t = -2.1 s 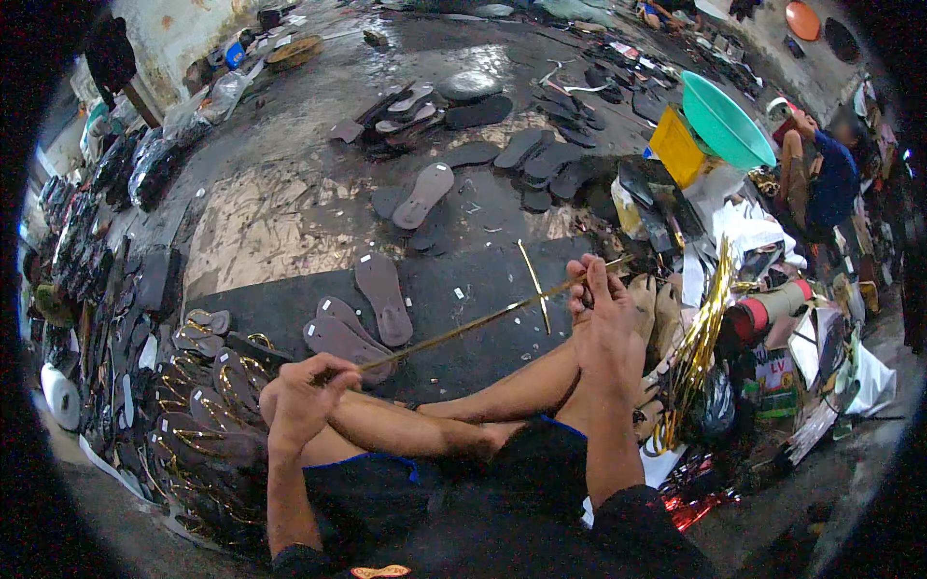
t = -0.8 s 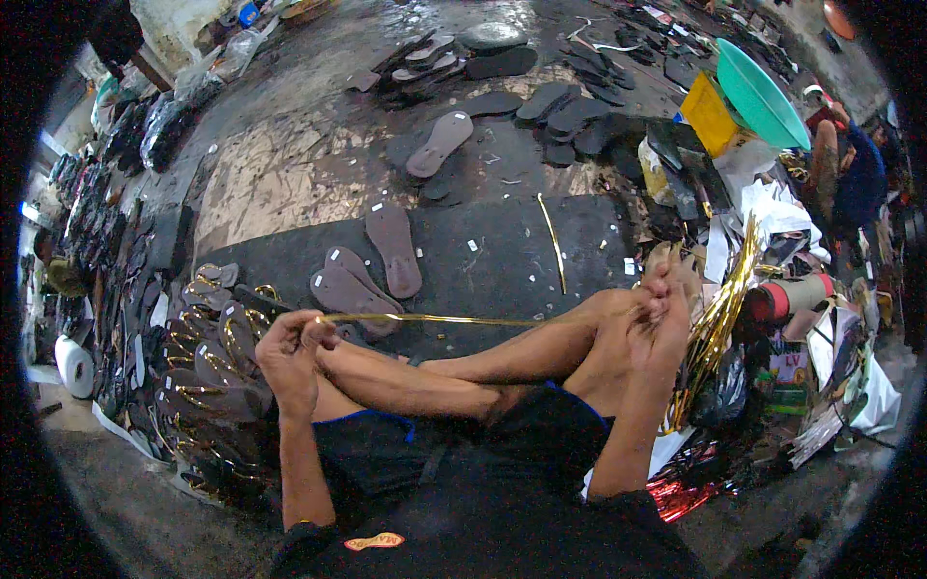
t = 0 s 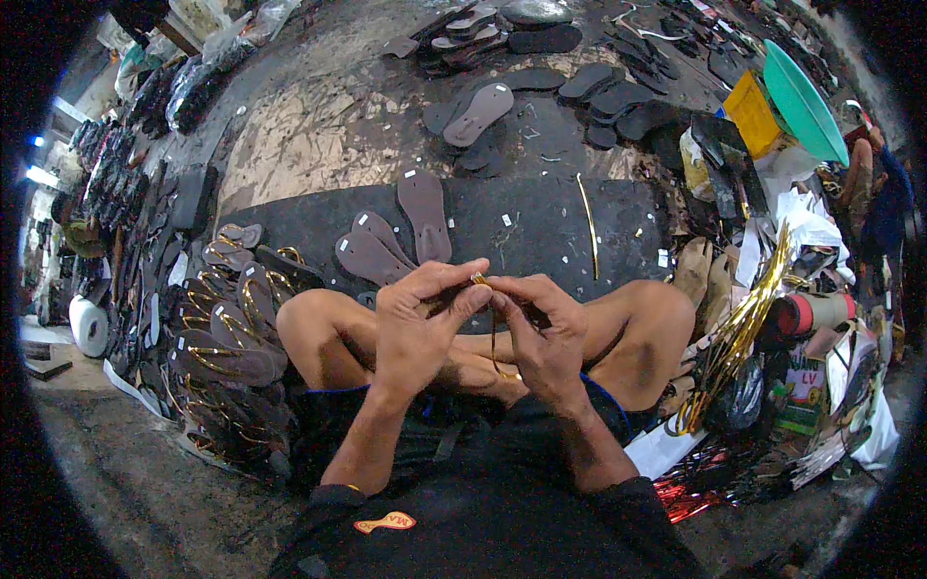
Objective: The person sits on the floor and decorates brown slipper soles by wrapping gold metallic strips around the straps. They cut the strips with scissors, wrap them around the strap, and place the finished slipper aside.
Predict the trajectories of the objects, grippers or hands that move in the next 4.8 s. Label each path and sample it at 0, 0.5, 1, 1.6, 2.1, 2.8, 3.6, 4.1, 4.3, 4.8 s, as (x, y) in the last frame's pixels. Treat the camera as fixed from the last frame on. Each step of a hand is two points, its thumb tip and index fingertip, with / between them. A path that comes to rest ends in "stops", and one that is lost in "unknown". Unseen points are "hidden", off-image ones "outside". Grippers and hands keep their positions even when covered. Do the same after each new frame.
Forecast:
gold metallic strip: (494, 340) (455, 263) (458, 260) (380, 267) (431, 268) (465, 239) (488, 234) (503, 194) (442, 180) (416, 206)
yellow-handled scissors: hidden hidden hidden hidden (716, 428) (516, 324) (642, 225) stops
bundle of gold strips: (746, 326) (746, 326) (746, 326) (746, 326) (746, 326) (746, 326) (746, 326) (746, 326) (761, 306) (788, 319)
left hand: (485, 292)/(482, 266) (383, 216)/(390, 213) (363, 211)/(364, 201) (351, 176)/(361, 162) (404, 178)/(421, 170) (446, 200)/(477, 191) (441, 212)/(425, 190) (494, 236)/(508, 207) (428, 222)/(442, 192) (411, 218)/(417, 190)
right hand: (493, 300)/(491, 282) (510, 345)/(508, 328) (541, 315)/(544, 304) (699, 417)/(702, 419) (713, 423)/(715, 421) (516, 337)/(492, 341) (635, 222)/(656, 231) (771, 309)/(776, 328) (744, 300)/(755, 318) (782, 311)/(779, 318)

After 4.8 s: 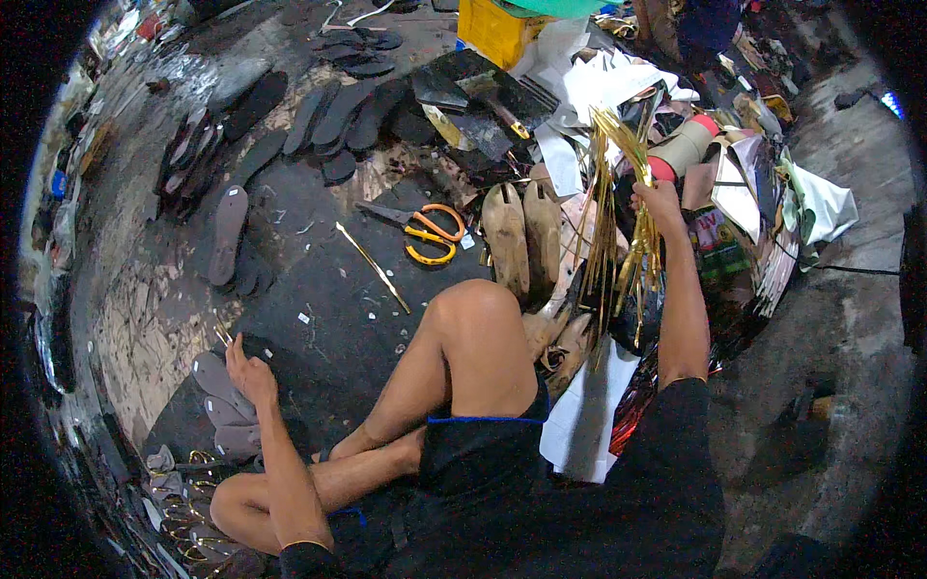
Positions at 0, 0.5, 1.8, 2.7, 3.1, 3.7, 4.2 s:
bundle of gold strips: (637, 203) (554, 157) (229, 289) (221, 285) (236, 281) (251, 272) (260, 222)
left hand: (249, 359)/(236, 334) (237, 283)/(213, 248) (312, 320)/(298, 314) (344, 325)/(329, 313) (336, 315)/(326, 310) (342, 334)/(326, 331) (344, 309)/(333, 304)
right hand: (634, 182)/(635, 190) (610, 40)/(593, 62) (230, 341)/(230, 305) (219, 344)/(235, 330) (237, 334)/(257, 328) (259, 197)/(281, 209) (251, 280)/(275, 288)

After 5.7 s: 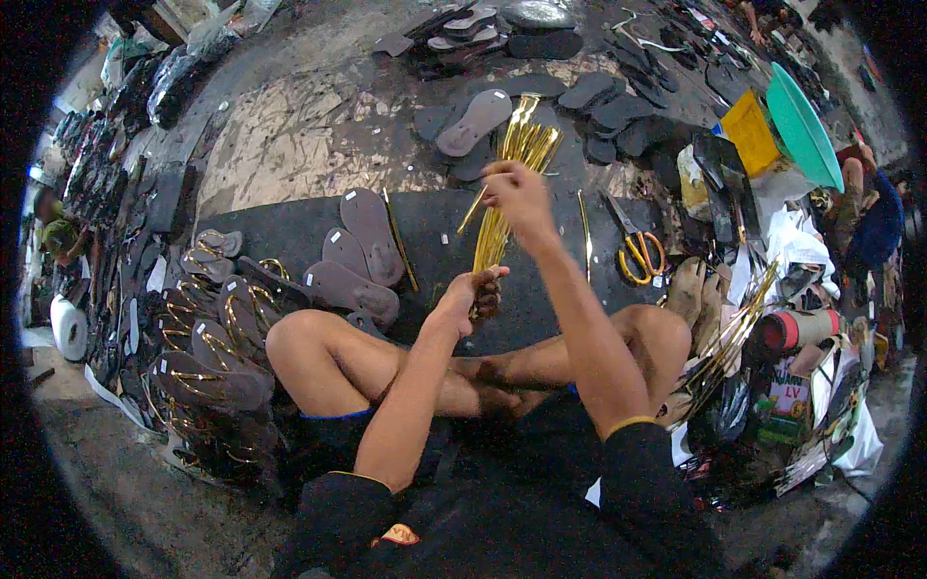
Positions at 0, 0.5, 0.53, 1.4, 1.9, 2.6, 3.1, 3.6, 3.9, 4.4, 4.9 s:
gold metallic strip: (475, 207) (521, 254) (520, 254) hidden hidden hidden hidden hidden hidden hidden hidden
yellow-handled scissors: (634, 243) (634, 243) (634, 243) (634, 243) (634, 243) (634, 243) (639, 250) (690, 196) (569, 279) (489, 291) (483, 296)
bundle of gold strips: (504, 210) (498, 257) (499, 256) (423, 165) (456, 137) (501, 218) (499, 220) (443, 214) (437, 230) (444, 244) (446, 248)
left hand: (492, 269)/(504, 273) (490, 298)/(505, 308) (489, 296)/(504, 309) (513, 177)/(496, 176) (517, 176)/(500, 170) (511, 215)/(521, 222) (494, 148)/(502, 170) (439, 225)/(437, 230) (431, 240)/(428, 249) (442, 244)/(442, 261) (443, 253)/(437, 269)
right hand: (487, 174)/(484, 175) (507, 285)/(507, 284) (507, 284)/(509, 283) (466, 230)/(470, 216) (452, 236)/(458, 235) (469, 289)/(480, 312) (643, 260)/(658, 254) (671, 196)/(668, 196) (566, 267)/(544, 285) (467, 271)/(481, 309) (454, 283)/(491, 317)

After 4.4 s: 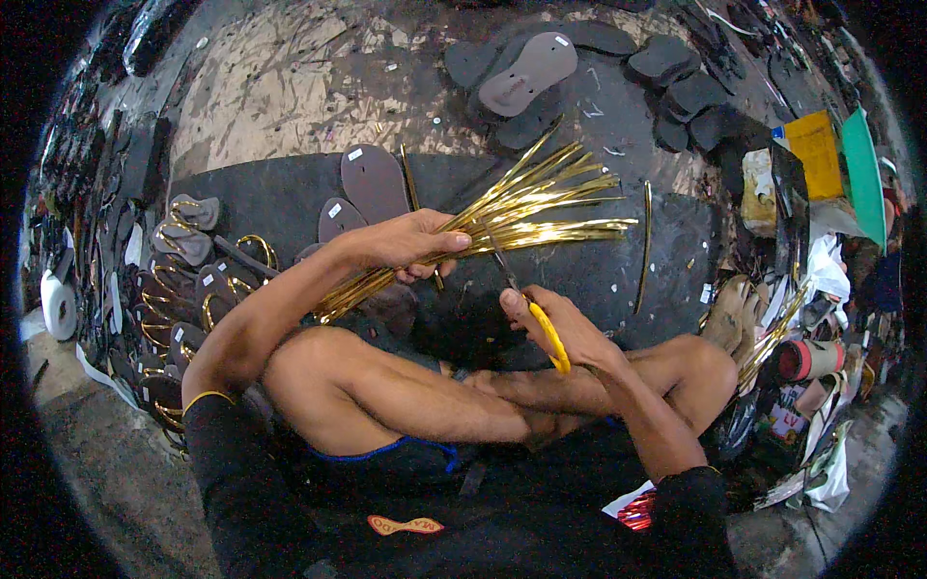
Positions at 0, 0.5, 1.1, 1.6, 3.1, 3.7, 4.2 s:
yellow-handled scissors: (526, 300) (516, 300) (518, 304) (522, 303) (516, 312) (508, 307) (508, 308)
bundle of gold strips: (471, 234) (474, 239) (475, 238) (476, 240) (473, 252) stops
left hand: (470, 238)/(466, 254) (471, 250)/(460, 264) (472, 250)/(452, 268) (474, 238)/(471, 257) (472, 246)/(453, 283) stops
right hand: (508, 287)/(512, 318) (487, 296)/(521, 323) (490, 290)/(527, 314) (497, 296)/(522, 318) (486, 297)/(517, 318) (480, 298)/(510, 311) (478, 298)/(513, 320)

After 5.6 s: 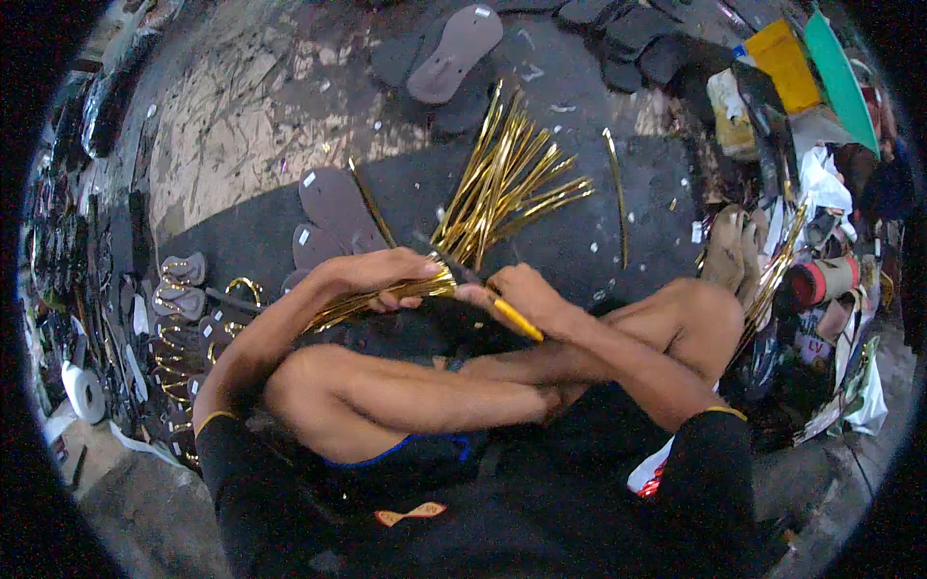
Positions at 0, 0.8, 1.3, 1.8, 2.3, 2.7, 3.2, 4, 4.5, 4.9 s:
gold metallic strip: (372, 207) (372, 207) (416, 246) hidden hidden hidden hidden hidden hidden hidden
short gold metallic strip: (620, 195) (609, 173) (606, 196) (598, 143) hidden hidden hidden hidden hidden hidden
yellow-handled scissors: (488, 297) (658, 183) (658, 183) (658, 183) (658, 183) (658, 183) (658, 183) (658, 183) (643, 172) (662, 152)
bundle of gold strips: (380, 298) (277, 216) stops
bundle of short gold strips: (500, 185) (500, 185) (516, 180) (474, 187) (493, 177) (546, 200) (543, 184) (506, 194) (474, 245) (488, 220)
left hand: (436, 259)/(430, 295) (363, 157)/(341, 154) (512, 214)/(462, 151) (477, 201)/(462, 196) (522, 172)/(516, 168) (544, 216)/(538, 181) (535, 243)/(536, 187) (535, 170)/(522, 158) (452, 124)/(484, 115) (498, 139)/(512, 136)
right hand: (465, 288)/(505, 302) (611, 184)/(625, 172) (600, 191)/(617, 181) (606, 166)/(611, 159) (537, 218)/(555, 178) (497, 206)/(518, 162) (492, 186)/(511, 200) (484, 206)/(474, 180) (636, 194)/(655, 188) (645, 161)/(650, 164)

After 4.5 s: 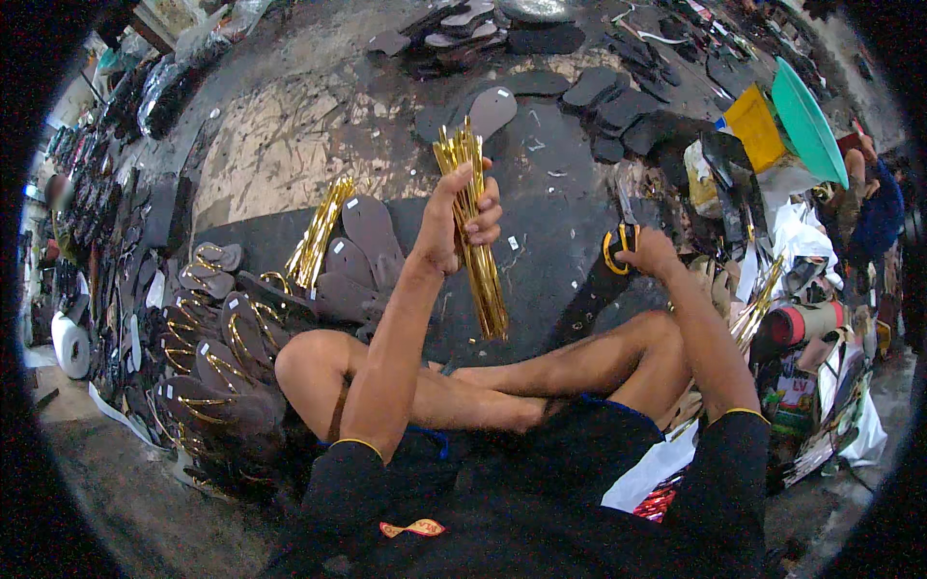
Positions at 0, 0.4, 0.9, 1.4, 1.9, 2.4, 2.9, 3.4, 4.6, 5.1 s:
yellow-handled scissors: (624, 232) (637, 211) (644, 259) (658, 265) (661, 283) (660, 289) (666, 293) (663, 295) (659, 298) (672, 273)
bundle of short gold strips: (474, 232) (479, 228) (548, 219) (589, 233) (602, 243) (594, 249) (601, 251) (597, 256) (596, 259) (553, 248)
left hand: (469, 166)/(491, 165) (500, 184)/(511, 186) (589, 195)/(585, 206) (634, 220)/(624, 231) (646, 240)/(629, 251) (638, 246)/(629, 257) (649, 253)/(638, 266) (646, 250)/(632, 272) (645, 255)/(632, 279) (604, 225)/(603, 242)
right hand: (618, 252)/(636, 247) (624, 220)/(629, 224) (620, 257)/(631, 258) (640, 258)/(650, 272) (644, 268)/(658, 295) (644, 273)/(659, 304) (647, 273)/(659, 301) (645, 272)/(656, 305) (643, 282)/(651, 299) (651, 262)/(665, 282)

